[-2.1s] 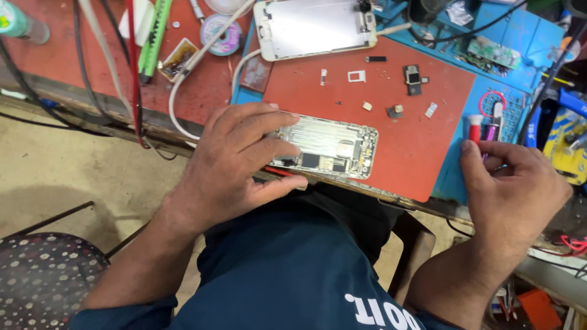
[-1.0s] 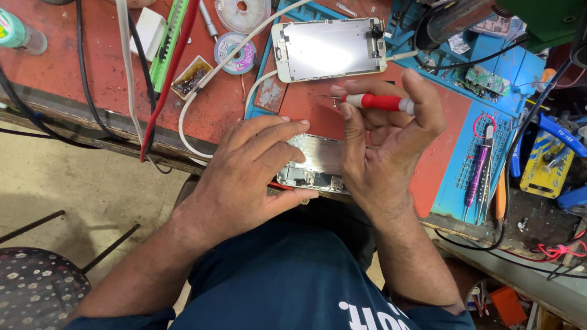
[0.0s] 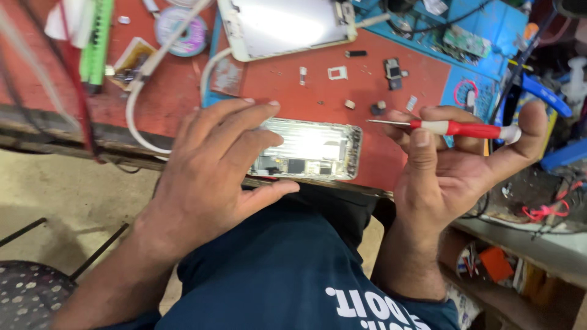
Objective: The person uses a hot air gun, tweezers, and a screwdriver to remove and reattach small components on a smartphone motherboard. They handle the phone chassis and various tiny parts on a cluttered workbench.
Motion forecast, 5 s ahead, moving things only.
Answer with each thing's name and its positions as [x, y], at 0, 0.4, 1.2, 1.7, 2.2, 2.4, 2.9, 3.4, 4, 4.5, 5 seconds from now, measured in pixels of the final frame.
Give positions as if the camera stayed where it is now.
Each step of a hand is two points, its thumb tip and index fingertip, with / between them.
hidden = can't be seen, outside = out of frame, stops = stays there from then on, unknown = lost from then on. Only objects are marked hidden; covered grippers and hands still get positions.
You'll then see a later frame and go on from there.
red and white precision screwdriver: [449, 128] [447, 148] [433, 148] [424, 149] [424, 153] [414, 155] [389, 138] [405, 141] [427, 157] [420, 150] [418, 149]
left hand: [291, 193]/[272, 140] [335, 195]/[342, 146] [337, 197]/[349, 144] [336, 198]/[349, 144] [335, 199]/[351, 144] [332, 199]/[348, 145] [330, 195]/[347, 145] [333, 192]/[347, 142] [331, 197]/[346, 146] stops
right hand: [418, 129]/[522, 115] [423, 144]/[510, 136] [409, 147]/[489, 138] [398, 147]/[474, 141] [396, 148]/[467, 146] [386, 153]/[447, 142] [367, 140]/[424, 107] [397, 142]/[455, 130] [391, 146]/[499, 155] [392, 145]/[487, 147] [389, 144]/[482, 145]

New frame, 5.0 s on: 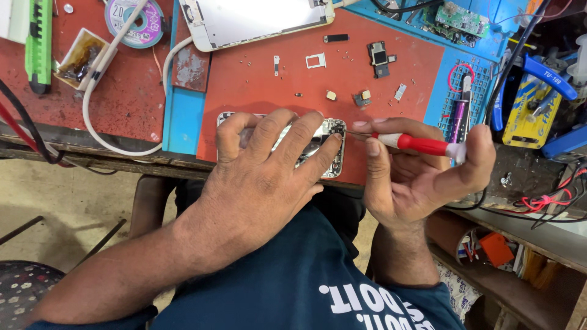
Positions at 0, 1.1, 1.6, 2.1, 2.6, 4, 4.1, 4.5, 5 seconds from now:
red and white precision screwdriver: [405, 142] [405, 140] [400, 138] [386, 135] [391, 135] [385, 129] [390, 129] [409, 130] [403, 129]
left hand: [320, 193]/[331, 141] [320, 192]/[329, 141] [320, 193]/[330, 141] [320, 195]/[331, 144] [318, 193]/[331, 142] [306, 177]/[324, 140] [312, 188]/[326, 140] [315, 190]/[328, 137] [316, 193]/[330, 139]
right hand: [377, 137]/[473, 138] [377, 135]/[466, 137] [368, 134]/[456, 126] [365, 138]/[426, 113] [382, 142]/[425, 116] [370, 130]/[442, 109] [364, 134]/[453, 114] [379, 129]/[480, 119] [374, 129]/[474, 116]

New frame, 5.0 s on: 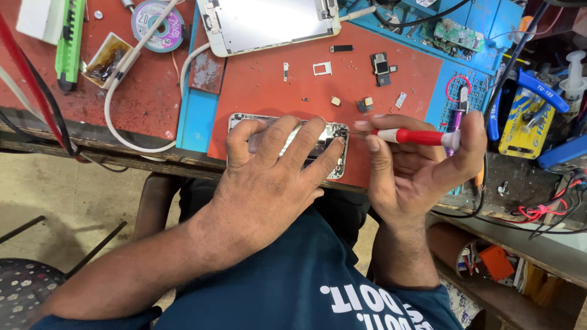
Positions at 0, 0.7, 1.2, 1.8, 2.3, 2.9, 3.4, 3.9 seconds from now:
red and white precision screwdriver: [405, 137] [405, 137] [400, 135] [391, 134] [422, 139] [472, 131] [452, 121] [310, 42]
left hand: [321, 196]/[335, 144] [323, 194]/[336, 142] [324, 195]/[336, 143] [322, 197]/[336, 143] [323, 197]/[337, 144] [326, 194]/[340, 141] [321, 192]/[337, 140] [316, 188]/[324, 156]
right hand: [377, 136]/[470, 125] [376, 137]/[469, 126] [364, 135]/[442, 116] [370, 140]/[435, 107] [401, 138]/[499, 124] [419, 136]/[457, 119] [408, 119]/[443, 111] [284, 55]/outside

